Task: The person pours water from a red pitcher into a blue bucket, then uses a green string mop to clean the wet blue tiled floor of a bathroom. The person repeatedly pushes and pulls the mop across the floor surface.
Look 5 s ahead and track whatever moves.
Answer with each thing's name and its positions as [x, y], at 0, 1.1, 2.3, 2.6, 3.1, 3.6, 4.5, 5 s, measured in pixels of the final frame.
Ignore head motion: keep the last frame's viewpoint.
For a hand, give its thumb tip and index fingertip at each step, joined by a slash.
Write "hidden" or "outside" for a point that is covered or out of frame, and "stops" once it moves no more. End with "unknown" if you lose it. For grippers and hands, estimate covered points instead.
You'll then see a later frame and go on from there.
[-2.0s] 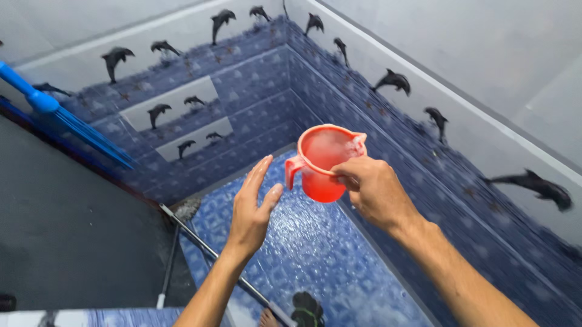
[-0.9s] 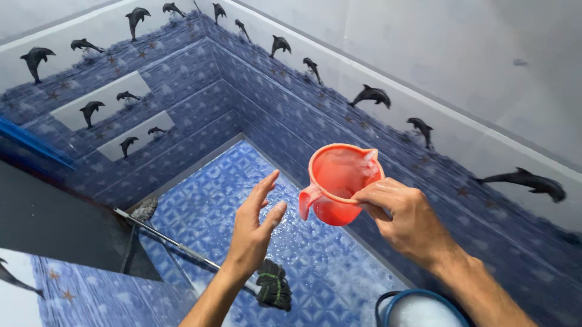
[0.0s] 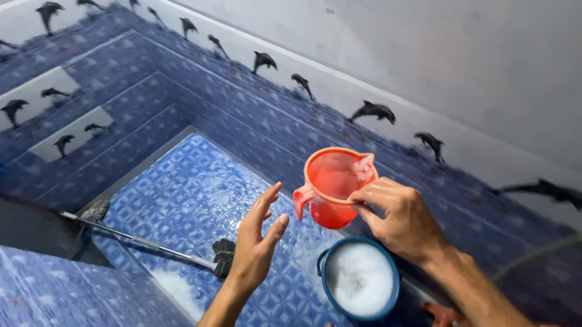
red plastic pitcher: [336, 187] [407, 237] [321, 270] [321, 270] hidden hidden hidden hidden
left hand: [287, 216]/[280, 184] [372, 260]/[354, 222] [274, 218]/[265, 182] [229, 210]/[220, 176] [172, 182]/[157, 159] [128, 151]/[107, 135] [53, 138]/[41, 127] [27, 117]/[13, 108]
right hand: [356, 208]/[354, 197] [446, 263]/[448, 255] [314, 226]/[329, 184] [263, 214]/[276, 174] [201, 167]/[207, 141] [156, 130]/[156, 109] [77, 112]/[82, 100] [58, 98]/[62, 88]

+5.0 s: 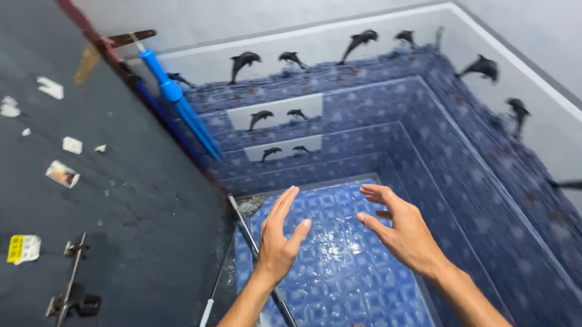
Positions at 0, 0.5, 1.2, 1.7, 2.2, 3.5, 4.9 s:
green string mop: [256, 253] [256, 253] [256, 253] [271, 280] [276, 244] [332, 199] [352, 226]
left hand: [308, 222]/[295, 190] [278, 196]/[262, 177] [259, 237]/[250, 226] [263, 256]/[261, 245] [265, 221]/[250, 208] [340, 202]/[343, 188] [392, 255]/[395, 252]
right hand: [359, 216]/[363, 188] [311, 181]/[313, 160] [267, 236]/[265, 215] [270, 276]/[272, 260] [270, 251]/[273, 247] [343, 197]/[344, 189] [414, 283]/[410, 277]

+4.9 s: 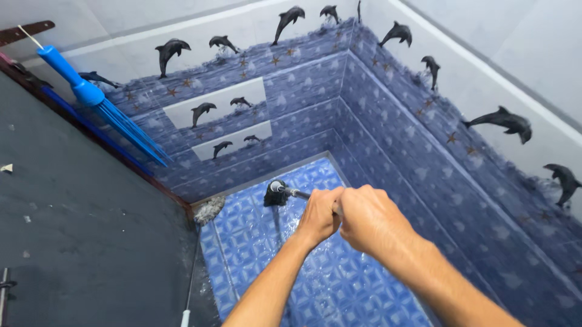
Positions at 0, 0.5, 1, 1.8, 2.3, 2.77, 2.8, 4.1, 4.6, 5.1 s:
green string mop: [305, 195] [368, 259] [404, 285] [322, 185] [335, 194] [444, 279] [449, 285] [441, 314] [445, 318] [367, 234]
left hand: [337, 206]/[339, 204] [387, 285]/[393, 282] [424, 313]/[425, 298] [328, 216]/[329, 198] [339, 219]/[341, 202] [400, 290]/[379, 250] [405, 299]/[383, 258] outside/[370, 297] outside/[363, 313] [331, 265]/[315, 237]
right hand: [355, 220]/[351, 217] [416, 305]/[408, 298] outside/[442, 326] [331, 216]/[337, 208] [361, 216]/[362, 211] [504, 308]/[478, 286] [511, 318]/[484, 295] outside outside [421, 300]/[411, 280]

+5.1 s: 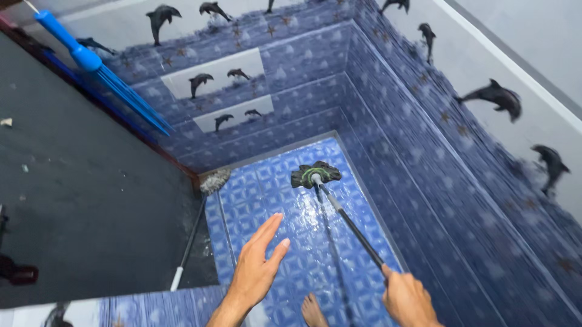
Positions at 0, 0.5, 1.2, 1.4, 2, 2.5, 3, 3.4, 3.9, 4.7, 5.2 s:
green string mop: [346, 220] [321, 163] [423, 264] [428, 285] [396, 211] [358, 160] [386, 177] [432, 252] [417, 248] [342, 165] [358, 207]
right hand: [390, 287]/[385, 268] [348, 200]/[349, 196] [488, 300]/[477, 286] outside [438, 263]/[432, 248] [389, 195]/[387, 194] [443, 205]/[430, 193] [516, 293]/[494, 273] [482, 311]/[472, 288] [371, 196]/[369, 192] [407, 251]/[393, 231]

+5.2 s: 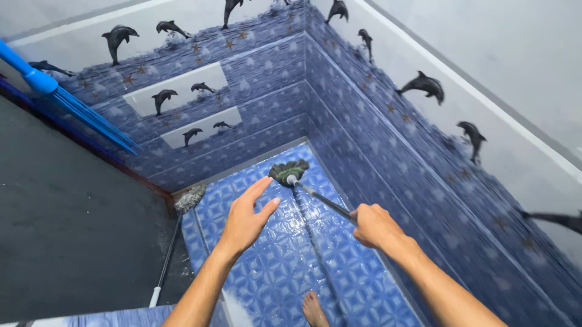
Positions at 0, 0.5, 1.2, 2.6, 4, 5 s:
green string mop: [321, 198] [354, 289] [338, 254] [313, 250] [306, 233] [252, 198]
left hand: [278, 200]/[269, 178] [268, 275]/[257, 243] [262, 226]/[253, 201] [257, 263]/[249, 233] [228, 237]/[221, 213] [205, 223]/[199, 203]
right hand: [365, 231]/[354, 216] outside/[400, 315] [390, 277]/[381, 264] [339, 304]/[342, 294] [366, 269]/[358, 262] [285, 218]/[287, 211]

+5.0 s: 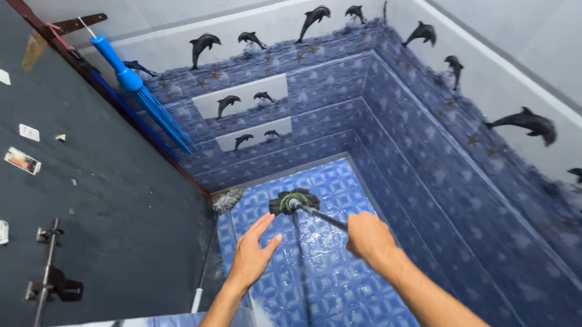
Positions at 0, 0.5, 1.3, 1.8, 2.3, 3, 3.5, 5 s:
green string mop: [321, 215] [305, 217] [343, 323] [282, 233] [274, 227] outside [276, 307] [315, 288]
left hand: [280, 236]/[272, 214] [264, 233]/[257, 213] [304, 314]/[292, 286] [250, 256]/[239, 236] [239, 249]/[227, 231] outside/[263, 311] [246, 311]/[234, 291] [275, 289]/[264, 267]
right hand: [357, 241]/[358, 234] [336, 248]/[333, 239] outside [314, 270]/[315, 264] [311, 271]/[306, 265] outside outside outside

